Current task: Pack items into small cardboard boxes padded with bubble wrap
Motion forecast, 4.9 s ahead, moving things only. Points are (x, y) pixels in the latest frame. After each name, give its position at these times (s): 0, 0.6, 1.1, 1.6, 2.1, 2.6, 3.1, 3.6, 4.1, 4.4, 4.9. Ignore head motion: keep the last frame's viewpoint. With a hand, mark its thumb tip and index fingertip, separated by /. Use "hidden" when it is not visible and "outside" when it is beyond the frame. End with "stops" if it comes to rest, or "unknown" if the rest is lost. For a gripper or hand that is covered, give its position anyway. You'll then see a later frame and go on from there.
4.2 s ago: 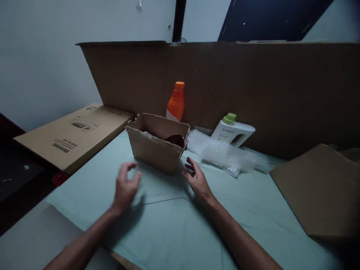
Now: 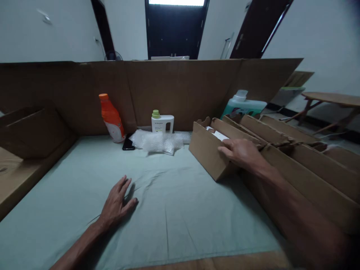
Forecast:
small cardboard box with white carton: (217, 149) (163, 184) (129, 166) (127, 166) (130, 163) (128, 164) (132, 164) stops
long bubble wrap strip: (157, 142) (157, 142) (157, 142) (170, 143) (195, 199) stops
bubble wrap strip: (183, 137) (183, 137) (183, 137) (183, 137) (183, 137) (183, 137) (181, 137) (203, 152) (173, 236) (160, 209) (145, 213)
left hand: (133, 197)/(131, 180) (140, 215)/(134, 197) (118, 183)/(114, 178) (117, 184)/(114, 181) (119, 184)/(115, 179) (118, 184)/(114, 179) (119, 181)/(115, 178) (106, 187)/(87, 177) (161, 227)/(149, 200) (126, 212)/(129, 215) (138, 213)/(133, 201)
right hand: (217, 146)/(226, 154) (211, 187)/(201, 177) (171, 170)/(165, 163) (177, 137)/(177, 139) (203, 188)/(208, 197) (185, 142)/(181, 135) (183, 138)/(183, 136) (211, 157)/(208, 162) (160, 230)/(162, 238) (167, 203)/(165, 210) (165, 206)/(158, 199)

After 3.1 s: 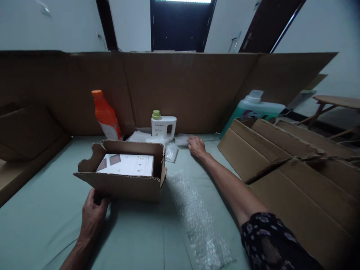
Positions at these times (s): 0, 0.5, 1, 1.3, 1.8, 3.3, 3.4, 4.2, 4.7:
small cardboard box with white carton: (125, 172) (144, 150) stops
bubble wrap strip: (183, 140) (211, 162) outside (155, 236) (136, 238) (134, 239) (134, 239) (134, 239) (139, 247)
left hand: (110, 192)/(106, 186) (91, 201)/(69, 188) (155, 267)/(143, 220) (112, 238)/(116, 240) (127, 240)/(123, 220) (96, 202)/(86, 182) (100, 197)/(94, 179) (118, 203)/(119, 187) (89, 233)/(95, 228)
right hand: (186, 142)/(186, 139) (221, 171)/(216, 174) outside (165, 230)/(161, 237) (161, 233)/(154, 219) (189, 187)/(187, 177) (177, 195)/(176, 177) (169, 190)/(166, 182) (185, 219)/(185, 217)

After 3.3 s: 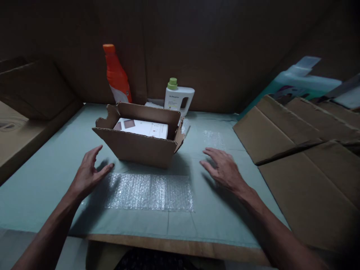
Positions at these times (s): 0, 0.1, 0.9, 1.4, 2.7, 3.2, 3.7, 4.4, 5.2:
bubble wrap strip: (147, 193) (147, 193) (147, 193) (153, 198) (158, 185) (162, 238) (150, 254) (152, 192) (154, 193)
left hand: (113, 162)/(103, 145) (117, 158)/(110, 143) (132, 166)/(132, 154) (109, 184)/(113, 182) (128, 200)/(129, 183) (125, 176)/(131, 175) (124, 250)/(142, 210) (143, 201)/(143, 178) (146, 210)/(148, 193)
right hand: (200, 160)/(199, 151) (187, 165)/(187, 150) (179, 161)/(177, 154) (194, 185)/(193, 183) (192, 174)/(192, 165) (197, 240)/(185, 216) outside (170, 229)/(161, 214) (167, 208)/(162, 197)

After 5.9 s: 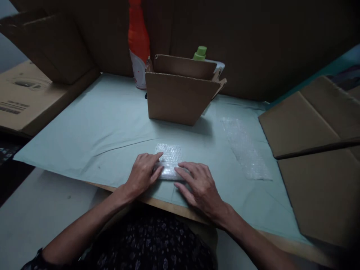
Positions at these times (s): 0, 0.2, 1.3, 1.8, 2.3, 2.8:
small cardboard box with white carton: (181, 92) (181, 92) (181, 92) (183, 94) (177, 122) (174, 121)
bubble wrap strip: (168, 162) (167, 161) (169, 162) (208, 148) (233, 96) (206, 115)
left hand: (160, 165)/(164, 155) (162, 171)/(165, 157) (167, 160)/(162, 158) (164, 85)/(167, 80) (151, 132)/(153, 140) (148, 131)/(152, 138)
right hand: (176, 180)/(173, 169) (178, 175)/(171, 168) (175, 167)/(176, 151) (214, 147)/(208, 137) (246, 83)/(244, 73) (208, 111)/(206, 112)

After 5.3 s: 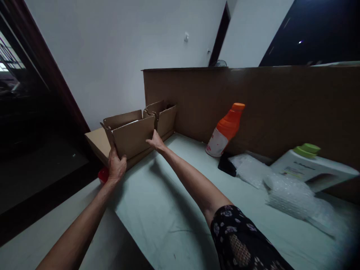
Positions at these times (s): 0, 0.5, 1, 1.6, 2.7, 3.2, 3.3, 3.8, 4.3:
small cardboard box with white carton: (130, 137) hidden hidden (217, 170) stops
small cardboard box with red packet: hidden hidden hidden hidden (228, 211) (234, 216) (238, 217) (245, 221) (261, 229)
bubble wrap strip: (290, 194) (290, 194) (290, 194) (290, 194) (297, 204) outside hidden outside outside
bubble wrap strip: (301, 210) (301, 210) (301, 210) (301, 210) (305, 218) outside hidden outside outside

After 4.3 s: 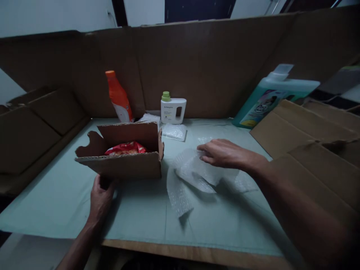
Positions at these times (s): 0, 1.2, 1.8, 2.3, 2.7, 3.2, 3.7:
small cardboard box with red packet: (124, 154) (128, 146) (125, 146) stops
bubble wrap strip: (205, 170) (207, 152) (217, 161) (214, 153) (214, 153) (214, 159) (223, 179)
bubble wrap strip: (179, 184) (190, 168) (190, 168) (189, 157) (171, 127) stops
left hand: (117, 178)/(109, 171) (118, 169)/(111, 162) (117, 171)/(109, 161) (120, 170)/(110, 161) (118, 170)/(106, 161) (114, 182)/(98, 167) (187, 199)/(181, 183)
right hand: (202, 155)/(200, 157) (210, 144)/(208, 151) (230, 165)/(226, 168) (186, 137)/(186, 128) (192, 118)/(192, 108) (221, 156)/(222, 153) (216, 158)/(214, 158)

